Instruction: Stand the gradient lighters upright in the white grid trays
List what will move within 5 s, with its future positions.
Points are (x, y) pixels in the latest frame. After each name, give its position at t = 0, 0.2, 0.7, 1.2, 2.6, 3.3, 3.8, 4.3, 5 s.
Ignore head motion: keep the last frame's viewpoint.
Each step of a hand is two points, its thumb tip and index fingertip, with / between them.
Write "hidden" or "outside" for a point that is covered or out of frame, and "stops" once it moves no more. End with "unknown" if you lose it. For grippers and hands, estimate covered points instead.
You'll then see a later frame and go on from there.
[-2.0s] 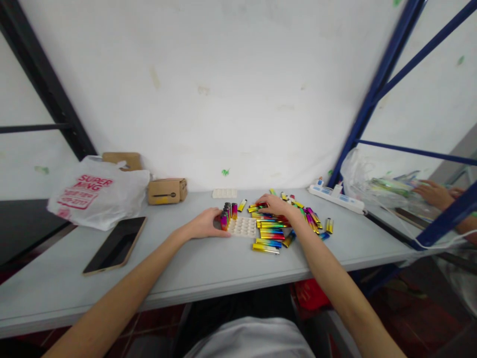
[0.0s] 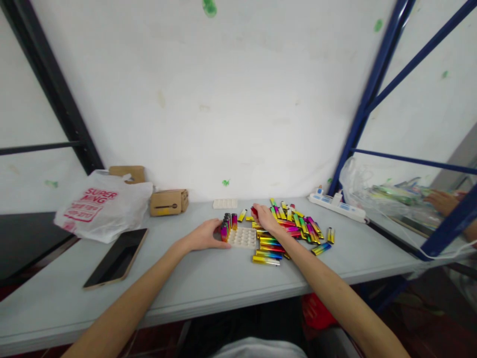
red-gold gradient lighter: (250, 211) (249, 211) (239, 222) (234, 225) (234, 222) (234, 222) (234, 222) (234, 222) hidden
silver-gold gradient lighter: (242, 215) (242, 215) hidden hidden (245, 209) (253, 207) (255, 207) (251, 207) (234, 226)

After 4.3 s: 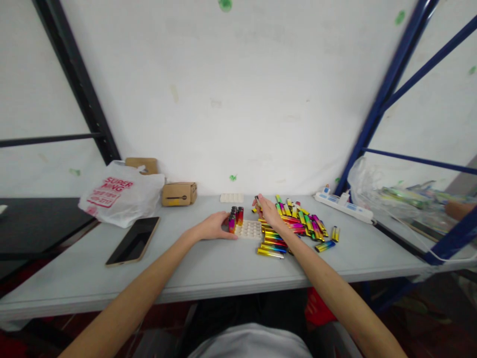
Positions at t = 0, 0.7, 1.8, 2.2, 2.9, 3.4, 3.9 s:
silver-gold gradient lighter: (257, 203) (240, 220) stops
right hand: (258, 197)/(255, 208) (237, 221)/(247, 223) (263, 204)/(260, 204) (263, 211)/(259, 209) (260, 195)/(259, 198) (257, 201)/(263, 211) (251, 203)/(253, 212)

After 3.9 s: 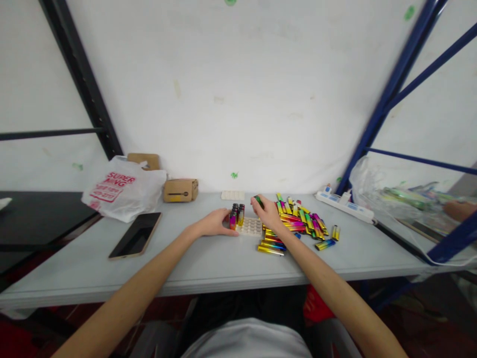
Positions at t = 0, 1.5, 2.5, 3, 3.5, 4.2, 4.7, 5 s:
green-gold gradient lighter: (259, 202) (239, 216) (240, 220) (240, 220) (240, 220) hidden hidden hidden
red-gold gradient lighter: hidden hidden (266, 197) (265, 202) (255, 206) (240, 218) stops
right hand: (252, 200)/(254, 209) (236, 222)/(244, 221) (260, 198)/(258, 196) (256, 199)/(262, 209) (249, 205)/(253, 213) (235, 227)/(245, 227) (274, 205)/(274, 205) (274, 196)/(274, 195)

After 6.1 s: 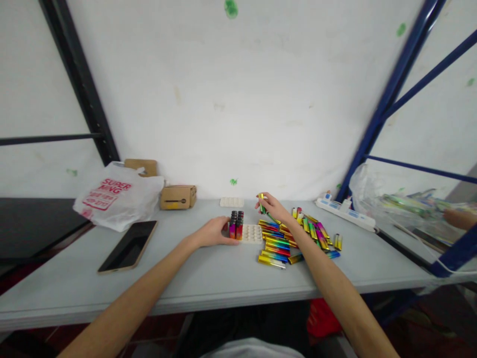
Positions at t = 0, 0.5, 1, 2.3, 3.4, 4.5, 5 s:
green-gold gradient lighter: (262, 202) (253, 203) (257, 206) (249, 218) (246, 222) stops
silver-gold gradient lighter: hidden hidden hidden hidden hidden (274, 201) (261, 211)
right hand: (260, 199)/(258, 200) (254, 200)/(250, 207) (253, 199)/(255, 209) (245, 212)/(249, 210) (257, 220)/(256, 215) (271, 200)/(270, 199) (259, 200)/(262, 215)

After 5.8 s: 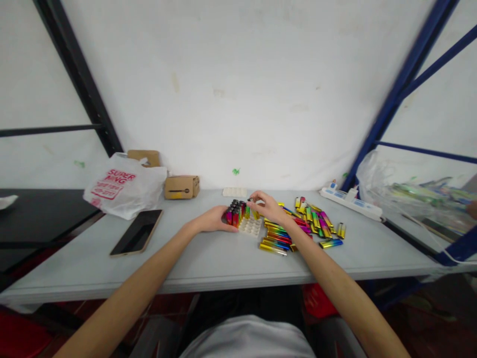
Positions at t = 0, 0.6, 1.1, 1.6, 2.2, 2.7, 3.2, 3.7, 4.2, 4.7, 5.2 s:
silver-gold gradient lighter: (253, 208) (246, 216) (246, 215) (246, 214) (246, 214) (246, 214) (246, 214) (246, 214) hidden hidden hidden
silver-gold gradient lighter: hidden hidden hidden hidden (270, 200) (272, 192) (263, 200) (253, 204) (245, 215) stops
right hand: (249, 203)/(251, 203) (246, 212)/(255, 211) (244, 214)/(252, 212) (273, 197)/(273, 193) (268, 203)/(266, 203) (271, 185)/(268, 184) (262, 193)/(264, 203) (253, 195)/(252, 198) (244, 212)/(252, 212) (254, 201)/(260, 207) (273, 205)/(274, 205)

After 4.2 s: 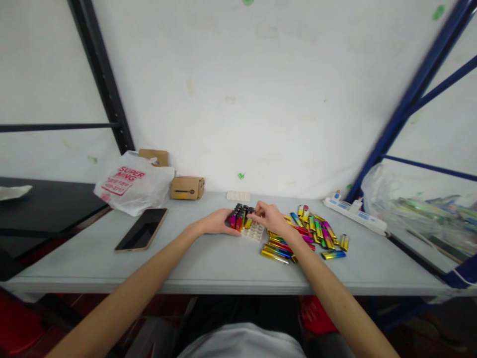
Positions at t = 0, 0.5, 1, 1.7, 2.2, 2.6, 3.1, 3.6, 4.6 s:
magenta-gold gradient lighter: hidden hidden (278, 211) (278, 207) (269, 208) (266, 208) (262, 208) (249, 223) (249, 222)
right hand: (247, 217)/(255, 216) (258, 206)/(263, 212) (276, 211)/(277, 211) (275, 208)/(275, 207) (265, 200)/(265, 205) (260, 209)/(266, 216) (255, 207)/(260, 215) (246, 220)/(255, 225) (245, 222)/(254, 226)

